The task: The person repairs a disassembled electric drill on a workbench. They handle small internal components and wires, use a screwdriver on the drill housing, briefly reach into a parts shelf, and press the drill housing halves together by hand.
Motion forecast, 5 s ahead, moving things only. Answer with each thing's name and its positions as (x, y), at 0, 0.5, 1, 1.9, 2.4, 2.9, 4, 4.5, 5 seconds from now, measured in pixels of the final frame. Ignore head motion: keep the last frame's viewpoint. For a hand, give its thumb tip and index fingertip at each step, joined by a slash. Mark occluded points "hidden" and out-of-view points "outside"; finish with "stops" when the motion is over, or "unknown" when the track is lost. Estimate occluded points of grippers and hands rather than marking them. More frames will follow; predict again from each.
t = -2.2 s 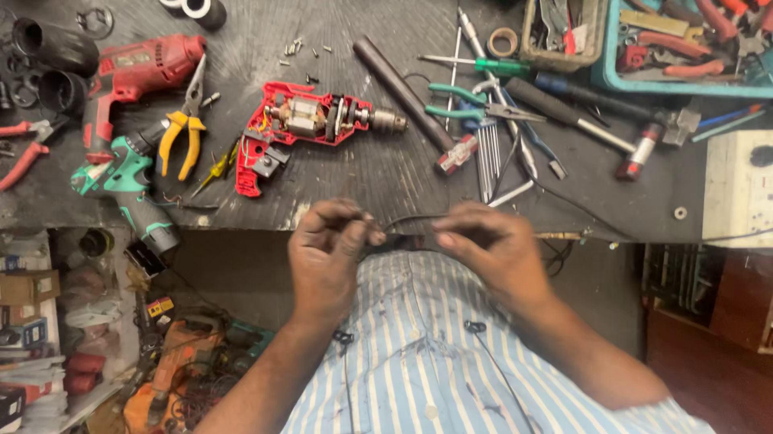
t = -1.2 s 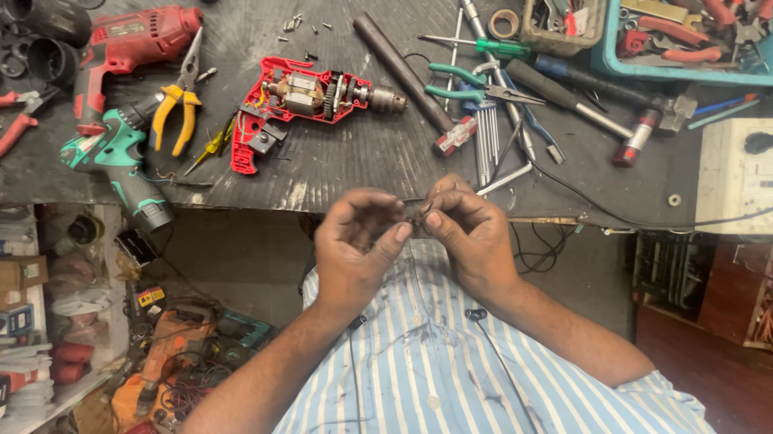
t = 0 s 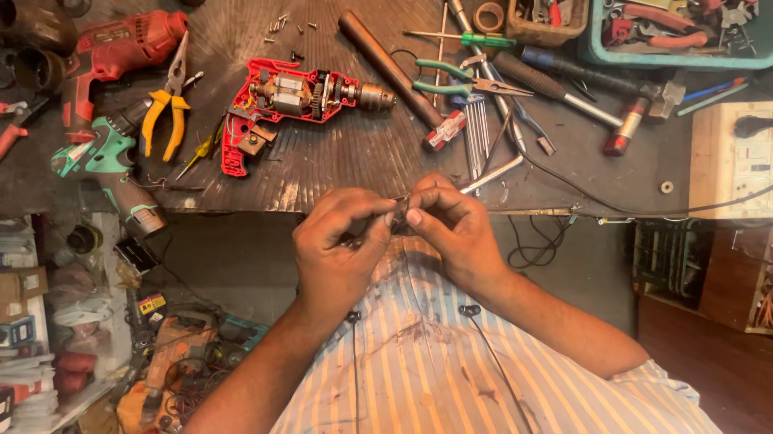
black power cord: (399, 201) (400, 199) (395, 199) (283, 223) (202, 122) (126, 28) (11, 94) stops
yellow tester screwdriver: (202, 149) (202, 149) (202, 149) (202, 149) (202, 149) (202, 149) (193, 103) (225, 105) (221, 113)
left hand: (386, 218)/(385, 206) (394, 225)/(387, 211) (296, 204)/(287, 200) outside unknown
right hand: (414, 215)/(407, 215) (422, 197)/(414, 190) (723, 120)/outside unknown

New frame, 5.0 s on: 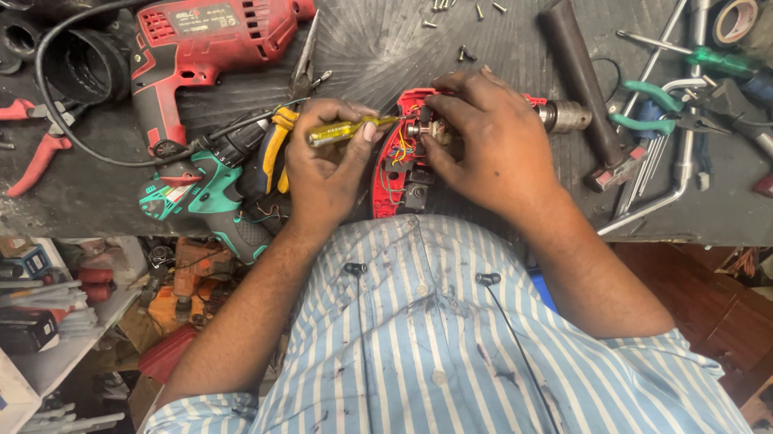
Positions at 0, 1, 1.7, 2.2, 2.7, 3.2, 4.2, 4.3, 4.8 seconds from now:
yellow tester screwdriver: (350, 129) (343, 124) (386, 106) (403, 95) (400, 86) (385, 83) (388, 90) (392, 93) (267, 46)
left hand: (369, 127)/(353, 114) (355, 120)/(358, 111) (354, 125)/(371, 93) (379, 89)/(369, 87) (384, 91)/(380, 78) (386, 100)/(377, 88) (387, 97)/(390, 86) (385, 96)/(391, 86) (337, 75)/(350, 60)
right hand: (429, 142)/(433, 100) (433, 141)/(435, 102) (426, 142)/(431, 103) (428, 138)/(433, 109) (426, 129)/(432, 110) (424, 124)/(434, 112) (427, 130)/(427, 114) (426, 130)/(427, 116) (433, 140)/(429, 110)

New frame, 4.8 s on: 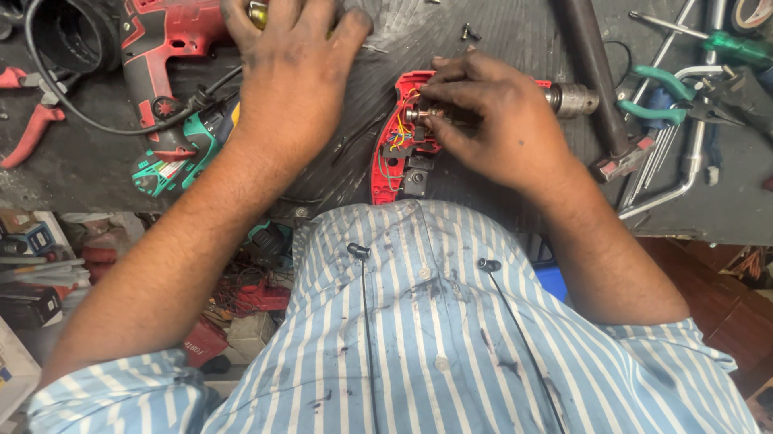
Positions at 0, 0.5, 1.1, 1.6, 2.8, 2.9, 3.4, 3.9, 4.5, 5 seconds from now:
yellow tester screwdriver: (261, 16) (318, 51) stops
opened red drill with exposed motor: (442, 115) (440, 125) (442, 123) (459, 120) (426, 119) (429, 117) (428, 116) (451, 118) (456, 106) (461, 114)
left hand: (335, 52)/(350, 37) (409, 102)/(409, 77) (410, 97)/(398, 86) (389, 82)/(395, 43) (387, 158)/(382, 135) (389, 152)/(382, 133) (402, 167)/(388, 142) (380, 129)/(366, 95) (391, 97)/(372, 92) (388, 106)/(376, 86)
right hand: (433, 123)/(429, 91) (442, 98)/(431, 75) (436, 100)/(437, 81) (436, 91)/(443, 48) (427, 159)/(414, 101) (426, 159)/(414, 100) (428, 154)/(414, 99) (469, 117)/(493, 32) (474, 184)/(486, 167) (447, 190)/(476, 175)

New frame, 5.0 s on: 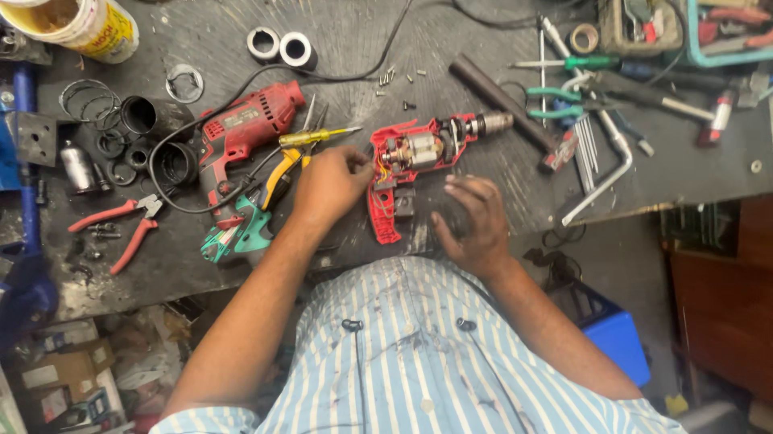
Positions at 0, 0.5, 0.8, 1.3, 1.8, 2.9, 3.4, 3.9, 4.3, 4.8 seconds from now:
black power cord: (236, 96) (236, 96) (236, 96) (223, 103) (242, 104) (280, 104) stops
left hand: (373, 167)/(363, 159) (314, 220)/(271, 163) (274, 202)/(241, 149) (244, 200)/(233, 171) (344, 263)/(348, 227) (376, 221)/(377, 208) (384, 222)/(385, 207) (392, 220)/(381, 200) (394, 221)/(377, 193) (393, 220)/(373, 192)
right hand: (434, 211)/(445, 184) (411, 233)/(417, 199) (407, 231)/(415, 202) (418, 238)/(428, 211) (416, 241)/(411, 217) (400, 226)/(404, 185) (415, 226)/(411, 188) (420, 225)/(407, 187) stops

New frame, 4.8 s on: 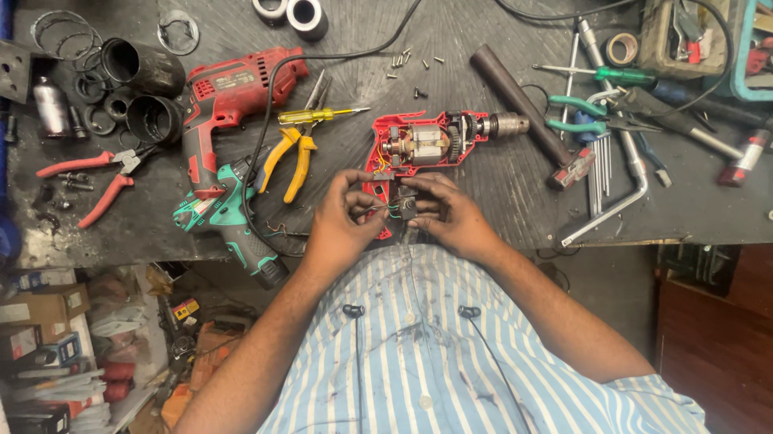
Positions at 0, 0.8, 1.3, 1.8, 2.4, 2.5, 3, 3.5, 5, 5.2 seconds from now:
left hand: (386, 213)/(369, 180) (382, 212)/(374, 185) (379, 213)/(371, 205) (374, 214)/(367, 207) (388, 242)/(384, 235) (383, 244)/(380, 239) (351, 253)/(347, 249) (346, 264)/(345, 259) (364, 275)/(362, 270) (365, 276)/(364, 270)
right hand: (410, 225)/(400, 180) (403, 225)/(398, 182) (402, 227)/(399, 183) (406, 230)/(406, 189) (405, 242)/(402, 232) (403, 243)/(401, 235) (393, 236)/(403, 219) (391, 250)/(396, 246) (377, 279)/(378, 268) (378, 279)/(380, 269)

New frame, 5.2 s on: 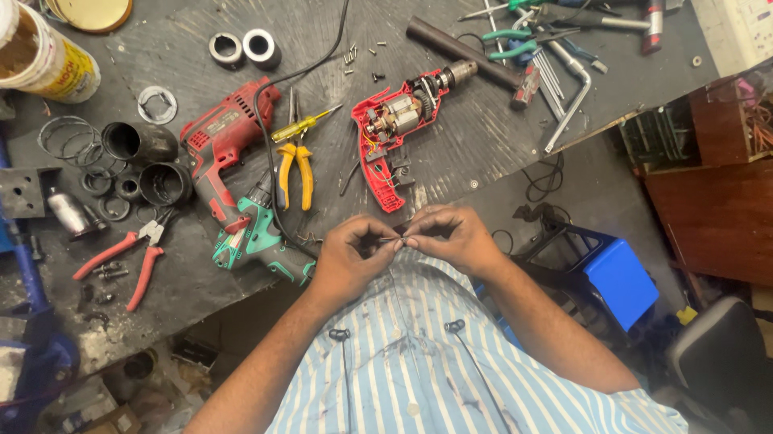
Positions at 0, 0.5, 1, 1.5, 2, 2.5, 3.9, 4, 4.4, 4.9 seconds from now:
black power cord: (257, 96) (259, 100) (257, 108) stops
left hand: (398, 245)/(395, 241) (395, 242)/(391, 235) (386, 201)/(380, 195) (381, 193)/(376, 185) (383, 195)/(377, 189) (383, 197)/(377, 191) (385, 191)/(376, 189) (385, 191)/(376, 190) stops
right hand: (409, 245)/(407, 237) (410, 239)/(409, 233) (409, 206)/(407, 187) (407, 197)/(392, 161) (407, 197)/(392, 161) (406, 198)/(391, 162) stops

